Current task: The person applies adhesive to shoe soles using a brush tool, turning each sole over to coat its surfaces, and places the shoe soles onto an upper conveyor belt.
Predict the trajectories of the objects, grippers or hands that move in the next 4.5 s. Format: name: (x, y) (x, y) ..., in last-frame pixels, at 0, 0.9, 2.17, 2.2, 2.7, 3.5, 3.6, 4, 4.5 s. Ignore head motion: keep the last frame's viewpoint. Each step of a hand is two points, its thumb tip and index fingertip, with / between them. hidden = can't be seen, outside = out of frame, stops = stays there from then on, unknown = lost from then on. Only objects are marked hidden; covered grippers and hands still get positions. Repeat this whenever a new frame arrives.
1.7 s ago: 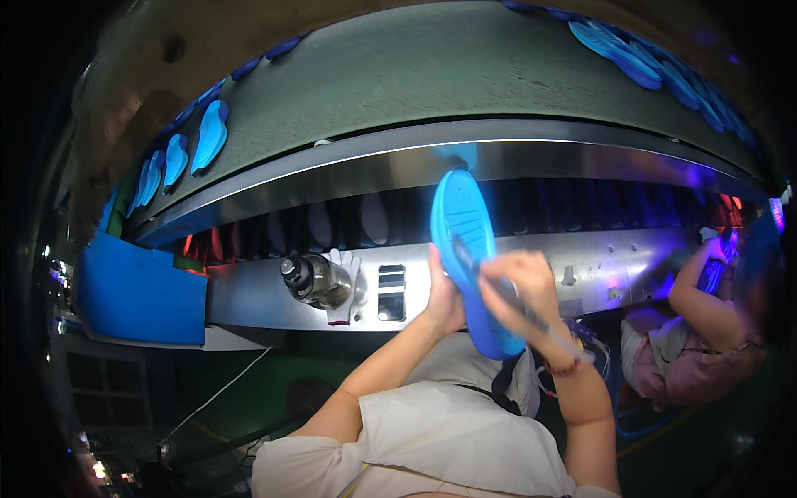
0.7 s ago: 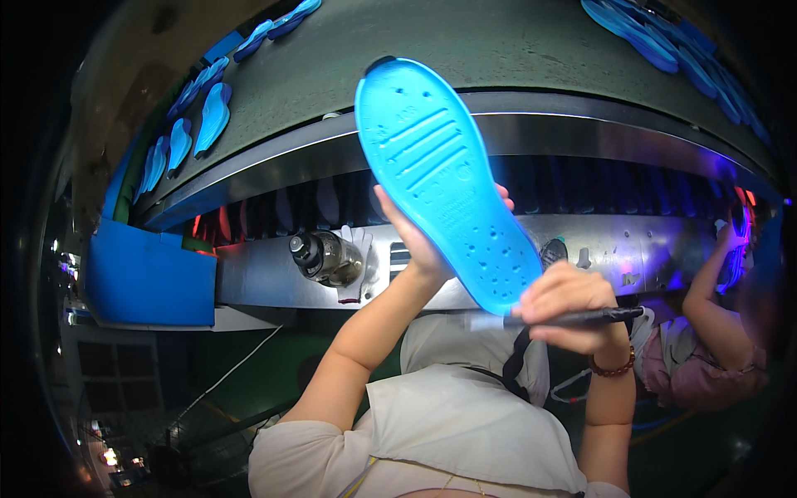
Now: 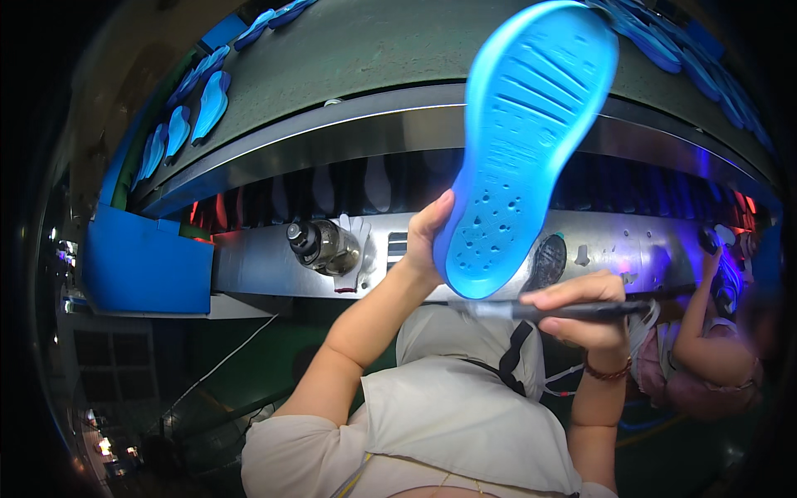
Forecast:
black-handled adhesive brush: (560, 310) (586, 291) (563, 329) (565, 304) (540, 295) (565, 337) (558, 314) (584, 320) (615, 234)
blue shoe sole: (518, 149) (504, 261) (443, 207) (441, 204) (475, 160) (532, 170) (545, 215) (505, 267) (503, 251)
left hand: (441, 186)/(500, 178) (468, 214)/(489, 243) (371, 178)/(454, 158) (366, 177)/(448, 155) (403, 203)/(484, 178) (444, 158)/(496, 164) (486, 180)/(515, 201) (484, 230)/(488, 248) (453, 225)/(490, 236)
right hand: (544, 323)/(537, 304) (574, 307)/(569, 288) (524, 333)/(521, 318) (531, 331)/(528, 316) (537, 294)/(534, 275) (536, 347)/(536, 326) (535, 319)/(528, 304) (565, 325)/(553, 315) (606, 233)/(603, 221)

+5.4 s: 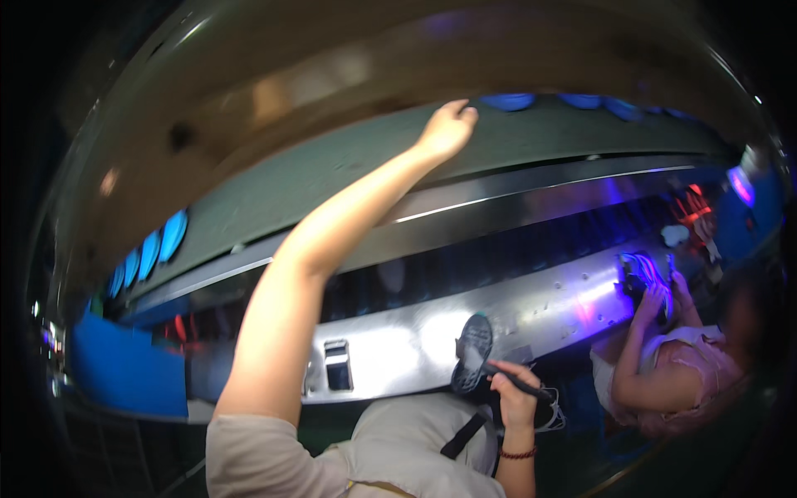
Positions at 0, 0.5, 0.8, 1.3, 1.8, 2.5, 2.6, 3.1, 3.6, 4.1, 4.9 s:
black-handled adhesive brush: (511, 378) (524, 370) (501, 341) (421, 312) (410, 349) (421, 404) (420, 385) (430, 389) (418, 419) (440, 407) (410, 447)
blue shoe sole: hidden (411, 137) (277, 257) (364, 374) (369, 374) (304, 324) (302, 318) (310, 307) (378, 353) (350, 380) (342, 346)
left hand: (472, 112)/(464, 99) (401, 164)/(383, 168) (257, 330)/(270, 303) (336, 338)/(399, 340) (332, 336)/(401, 337) (265, 322)/(342, 292) (265, 314)/(334, 283) (259, 301)/(340, 271) (355, 330)/(401, 339) (336, 336)/(376, 349) (301, 313)/(369, 300)
right hand: (494, 377)/(496, 363) (513, 371)/(512, 358) (500, 342)/(494, 327) (400, 310)/(402, 297) (395, 356)/(388, 344) (405, 419)/(391, 409) (408, 397)/(400, 383) (421, 405)/(413, 387) (407, 429)/(391, 413) (433, 415)/(419, 406) (397, 444)/(389, 436)

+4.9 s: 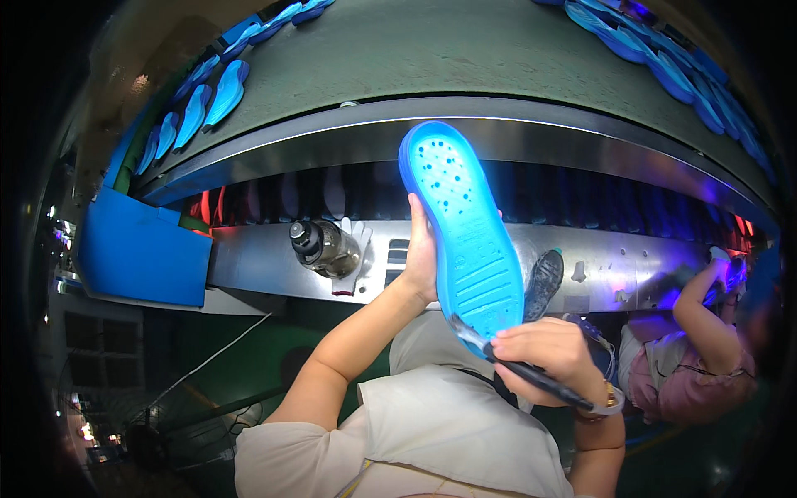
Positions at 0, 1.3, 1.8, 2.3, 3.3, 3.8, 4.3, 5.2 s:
black-handled adhesive brush: (523, 369) (564, 286) (565, 326) (585, 313) (583, 275) (590, 327) (606, 290) (503, 348)
blue shoe sole: (464, 239) (512, 154) (550, 250) (519, 276) (236, 91) stops
blue shoe sole: hidden hidden hidden hidden hidden hidden (425, 122) (455, 256)
left hand: (408, 194)/(488, 198) (437, 183)/(492, 173) (510, 205)/(531, 232) (504, 237)/(505, 257) (234, 140)/(267, 110) (585, 28)/(568, 13) (355, 182)/(367, 156) (406, 228)/(477, 233)
right hand: (504, 364)/(504, 353) (550, 307)/(551, 283) (544, 332)/(539, 318) (568, 324)/(559, 308) (590, 272)/(578, 258) (584, 325)/(588, 313) (598, 283)/(595, 271) (478, 335)/(477, 322)

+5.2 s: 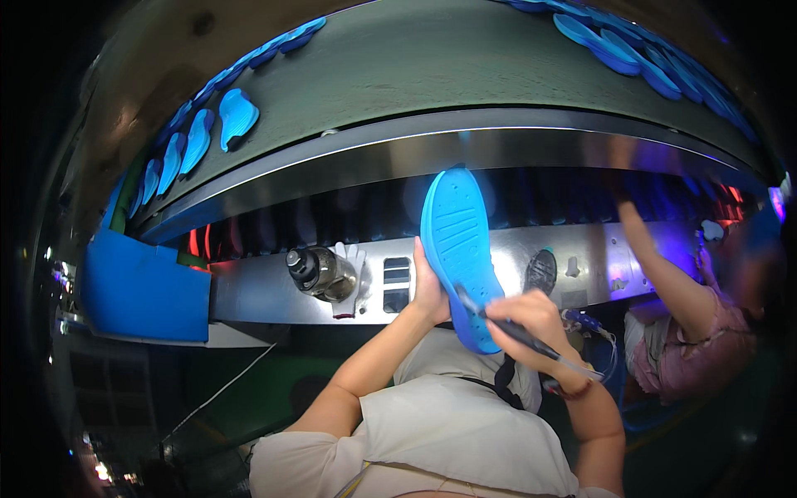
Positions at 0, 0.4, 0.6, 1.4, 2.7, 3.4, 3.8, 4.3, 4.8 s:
black-handled adhesive brush: (521, 334) (530, 298) (535, 294) (550, 264) (587, 323) (552, 291) (571, 287) (547, 265) (547, 303)
blue shoe sole: (462, 259) (484, 270) (472, 244) (480, 152) (483, 241) (494, 227) (467, 186) (490, 145) (513, 146)
left hand: (415, 237)/(479, 236) (428, 231)/(497, 233) (411, 217)/(497, 217) (411, 207)/(486, 187) (407, 197)/(460, 214) (424, 199)/(502, 190) (390, 157)/(458, 149) (431, 186)/(485, 176) (445, 163)/(496, 163)
right hand: (496, 325)/(493, 313) (516, 308)/(510, 290) (515, 307)/(509, 287) (552, 271)/(545, 252) (574, 332)/(571, 310) (536, 300)/(536, 283) (563, 302)/(559, 282) (533, 277)/(536, 259) (527, 318)/(523, 301)

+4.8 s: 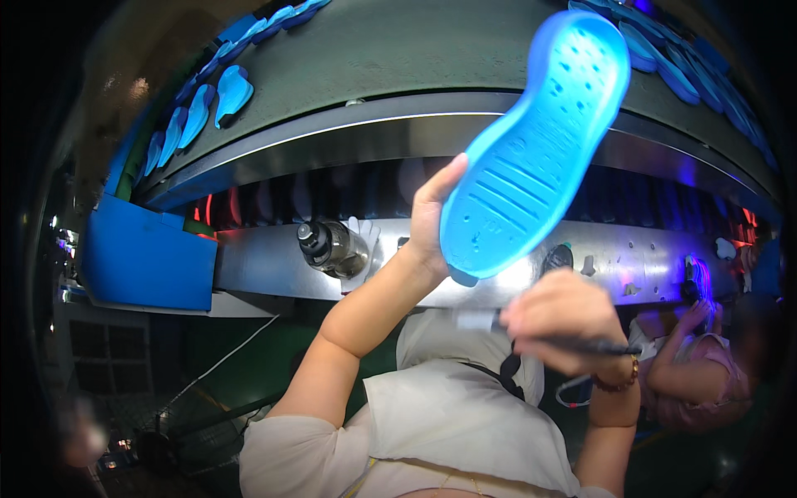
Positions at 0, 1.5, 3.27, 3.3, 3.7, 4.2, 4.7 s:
black-handled adhesive brush: (548, 334) (601, 274) (571, 219) (566, 223) (556, 318) (554, 310) (555, 317)
blue shoe sole: (536, 152) (370, 108) (260, 80) stops
blue shoe sole: hidden hidden (505, 270) (507, 268) (492, 262) (505, 251) (462, 183)
left hand: (454, 154)/(515, 159) (305, 141)/(364, 121) (455, 229)/(532, 242) (455, 229)/(532, 240) (437, 220)/(513, 236) (435, 204)/(523, 220) (383, 172)/(493, 158)
right hand: (524, 345)/(521, 330) (609, 285)/(604, 263) (557, 220)/(555, 204) (554, 219)/(552, 202) (523, 344)/(518, 326) (534, 317)/(529, 295) (540, 321)/(540, 300)

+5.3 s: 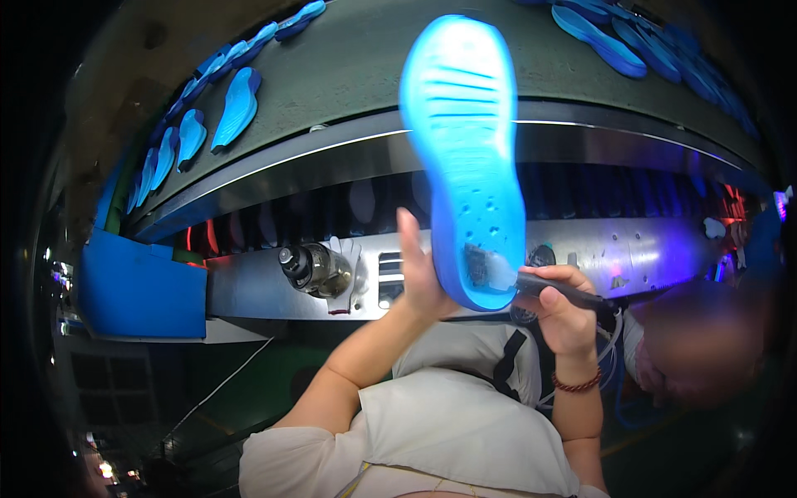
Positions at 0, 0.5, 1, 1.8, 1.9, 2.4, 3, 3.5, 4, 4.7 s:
black-handled adhesive brush: (545, 284) (566, 340) (579, 332) (545, 339) (551, 282) (571, 303) (533, 314) (551, 287) (567, 316) (570, 274)
blue shoe sole: (468, 164) (533, 266) (504, 279) (466, 249) (475, 252) (449, 217) (475, 161) (488, 153) (520, 260) (515, 265)
left hand: (398, 195)/(480, 182) (488, 236)/(513, 257) (463, 239)/(486, 259) (398, 203)/(482, 196) (406, 203)/(494, 197) (378, 172)/(456, 163) (419, 197)/(475, 184) (410, 170)/(470, 160) (503, 219)/(515, 245) (472, 234)/(501, 253)
right hand: (542, 294)/(536, 277) (546, 347)/(537, 332) (569, 332)/(560, 319) (533, 329)/(528, 311) (528, 287)/(526, 266) (550, 315)/(549, 292) (525, 323)/(518, 304) (535, 298)/(534, 274) (545, 327)/(533, 315) (561, 276)/(551, 266)

